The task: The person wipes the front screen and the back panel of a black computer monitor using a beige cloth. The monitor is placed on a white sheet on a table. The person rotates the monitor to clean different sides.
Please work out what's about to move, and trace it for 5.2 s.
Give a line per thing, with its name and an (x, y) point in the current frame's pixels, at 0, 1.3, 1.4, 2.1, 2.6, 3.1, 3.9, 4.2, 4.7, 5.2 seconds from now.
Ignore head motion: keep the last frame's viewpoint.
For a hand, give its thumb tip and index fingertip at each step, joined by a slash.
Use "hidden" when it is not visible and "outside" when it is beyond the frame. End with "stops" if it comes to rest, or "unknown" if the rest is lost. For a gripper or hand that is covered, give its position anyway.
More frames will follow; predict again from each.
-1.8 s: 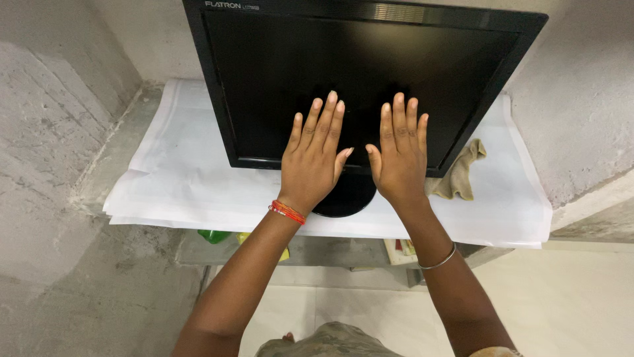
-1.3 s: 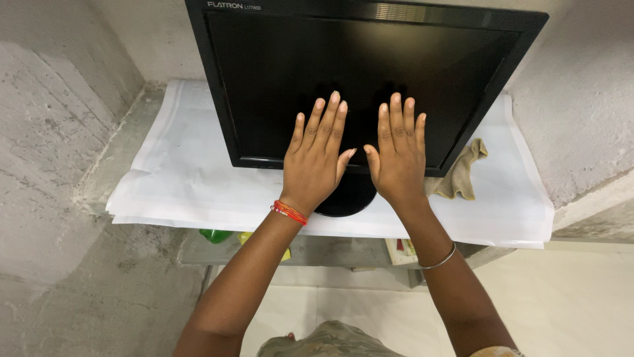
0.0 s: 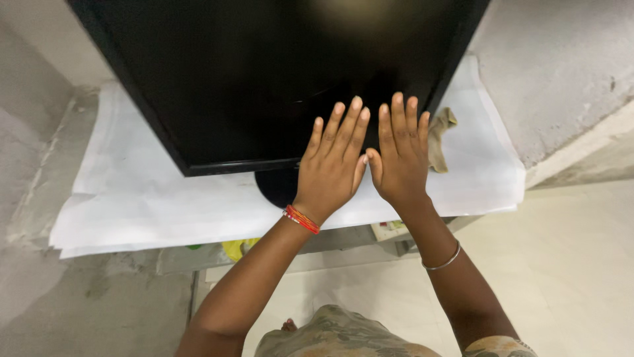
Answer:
beige cloth: (437, 139) (435, 150) (429, 158) (341, 100) (233, 144) (226, 129) (281, 74) (247, 126) (275, 94) (276, 96)
left hand: (368, 152)/(363, 110) (390, 193)/(407, 171) (377, 194)/(386, 168) (169, 133)/(108, 122) (147, 117)/(166, 122) (158, 121)/(166, 113) (140, 126)/(171, 133) (138, 128)/(172, 136) (143, 126)/(172, 139) (146, 126)/(173, 141)
right hand: (369, 148)/(386, 106) (400, 165)/(398, 160) (404, 165)/(410, 159) (381, 84)/(384, 69) (232, 142)/(211, 130) (220, 140)/(223, 135) (281, 92)/(278, 71) (250, 141)/(236, 135) (272, 110)/(274, 101) (271, 106)/(271, 97)

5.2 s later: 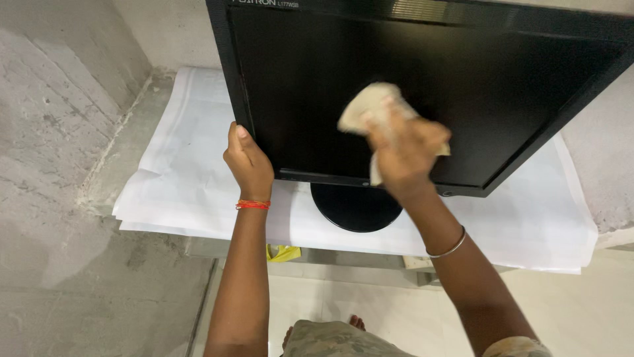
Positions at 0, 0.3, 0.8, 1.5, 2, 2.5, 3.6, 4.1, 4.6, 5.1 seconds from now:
beige cloth: (384, 123) (401, 109) (408, 121) (396, 141) (364, 166) (372, 156) (523, 117) (320, 156) (525, 92) (271, 50)
right hand: (367, 128)/(369, 120) (395, 104)/(388, 98) (394, 126)/(402, 119) (382, 149)/(381, 143) (348, 175)/(342, 171) (360, 160)/(353, 155) (512, 122)/(528, 97) (314, 169)/(307, 158) (521, 106)/(540, 64) (260, 64)/(240, 38)

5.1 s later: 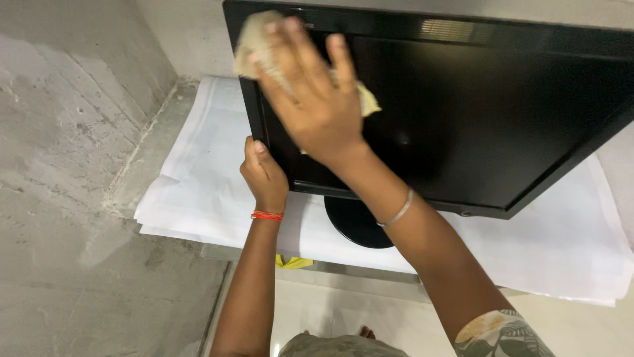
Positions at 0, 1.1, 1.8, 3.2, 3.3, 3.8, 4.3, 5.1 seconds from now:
beige cloth: (287, 67) (510, 141) (406, 145) (426, 169) (465, 146) (466, 153) (433, 187) (364, 193)
left hand: (258, 141)/(268, 154) (266, 144)/(275, 149) (267, 143)/(273, 148) (266, 143)/(271, 153) (264, 143)/(269, 153) (261, 148)/(270, 154) (259, 152)/(272, 150) (257, 159)/(272, 147)
right hand: (276, 82)/(257, 56) (491, 143)/(530, 120) (389, 152)/(391, 149) (404, 172)/(400, 170) (449, 151)/(433, 160) (460, 155)/(443, 157) (416, 193)/(412, 193) (335, 201)/(344, 203)

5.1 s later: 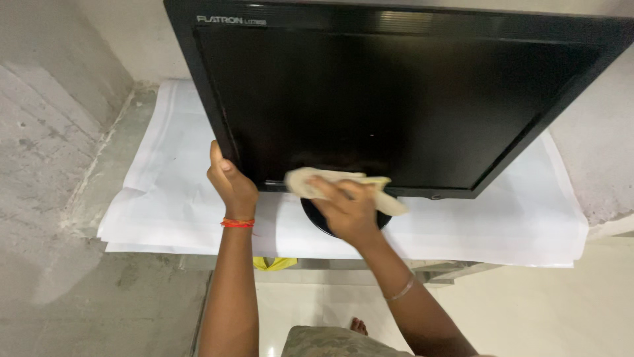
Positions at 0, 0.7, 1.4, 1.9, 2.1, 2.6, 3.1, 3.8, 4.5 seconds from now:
beige cloth: (339, 187) (342, 190) (469, 173) (393, 145) (405, 122) (472, 83) (298, 126) (559, 54) (351, 175)
left hand: (224, 162)/(240, 148) (230, 157)/(238, 148) (232, 155)/(240, 148) (230, 152)/(239, 149) (228, 150)/(238, 149) (231, 151)/(242, 152) (225, 159)/(238, 147) stops
right hand: (310, 198)/(320, 199) (324, 204)/(320, 199) (463, 189)/(460, 183) (376, 157)/(393, 142) (386, 139)/(383, 131) (445, 98)/(446, 77) (272, 146)/(270, 136) (503, 54)/(552, 1) (344, 192)/(355, 168)

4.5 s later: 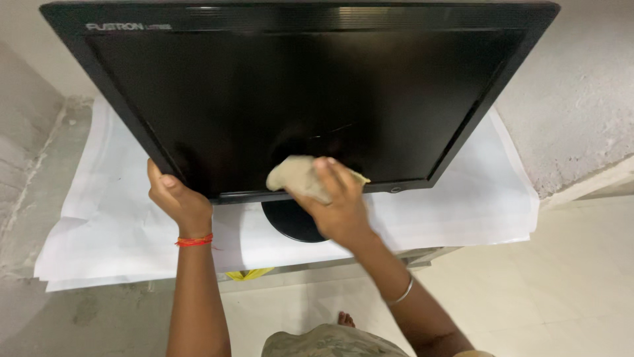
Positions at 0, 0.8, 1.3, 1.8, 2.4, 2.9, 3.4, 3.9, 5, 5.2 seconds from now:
beige cloth: (309, 177) (368, 131) (391, 131) (414, 103) (450, 89) (429, 96) (430, 100) (483, 90) (330, 23) (211, 16)
left hand: (163, 178)/(177, 152) (171, 172)/(184, 157) (172, 169)/(188, 164) (172, 166)/(185, 162) (172, 168)/(185, 161) (174, 168)/(187, 162) (174, 165)/(183, 153) (175, 163)/(185, 154) (180, 169)/(186, 161) (173, 175)/(187, 160)
right hand: (305, 195)/(313, 169) (338, 148)/(351, 138) (367, 141)/(368, 135) (396, 112)/(393, 105) (432, 97)/(427, 82) (418, 106)/(418, 83) (414, 115)/(411, 92) (468, 101)/(465, 73) (277, 72)/(284, 12) (159, 66)/(139, 6)

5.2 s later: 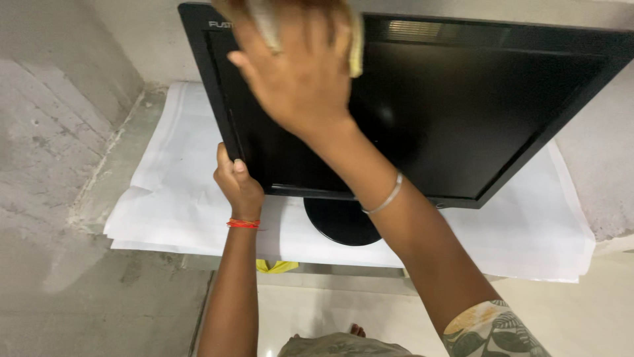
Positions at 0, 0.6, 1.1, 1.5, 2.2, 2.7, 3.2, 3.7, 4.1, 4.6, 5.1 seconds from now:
beige cloth: (297, 22) (243, 152) (296, 181) (450, 106) (427, 70) (390, 119) (443, 106) (379, 131) (392, 132) (287, 126) (525, 95)
left hand: (236, 162)/(245, 150) (202, 179)/(220, 139) (203, 149)/(241, 125) (234, 156)/(253, 137) (240, 152)/(252, 136) (243, 153)/(250, 141) (246, 154)/(250, 142) (240, 154)/(248, 139) (241, 154)/(249, 142) (238, 158)/(245, 138) (247, 154)/(250, 143)
right hand: (244, 63)/(241, 10) (235, 176)/(209, 159) (291, 206)/(277, 196) (432, 123)/(439, 88) (406, 84)/(413, 44) (368, 137)/(368, 125) (436, 117)/(424, 90) (353, 150)/(355, 144) (362, 145)/(368, 135) (273, 147)/(265, 137) (513, 104)/(522, 74)

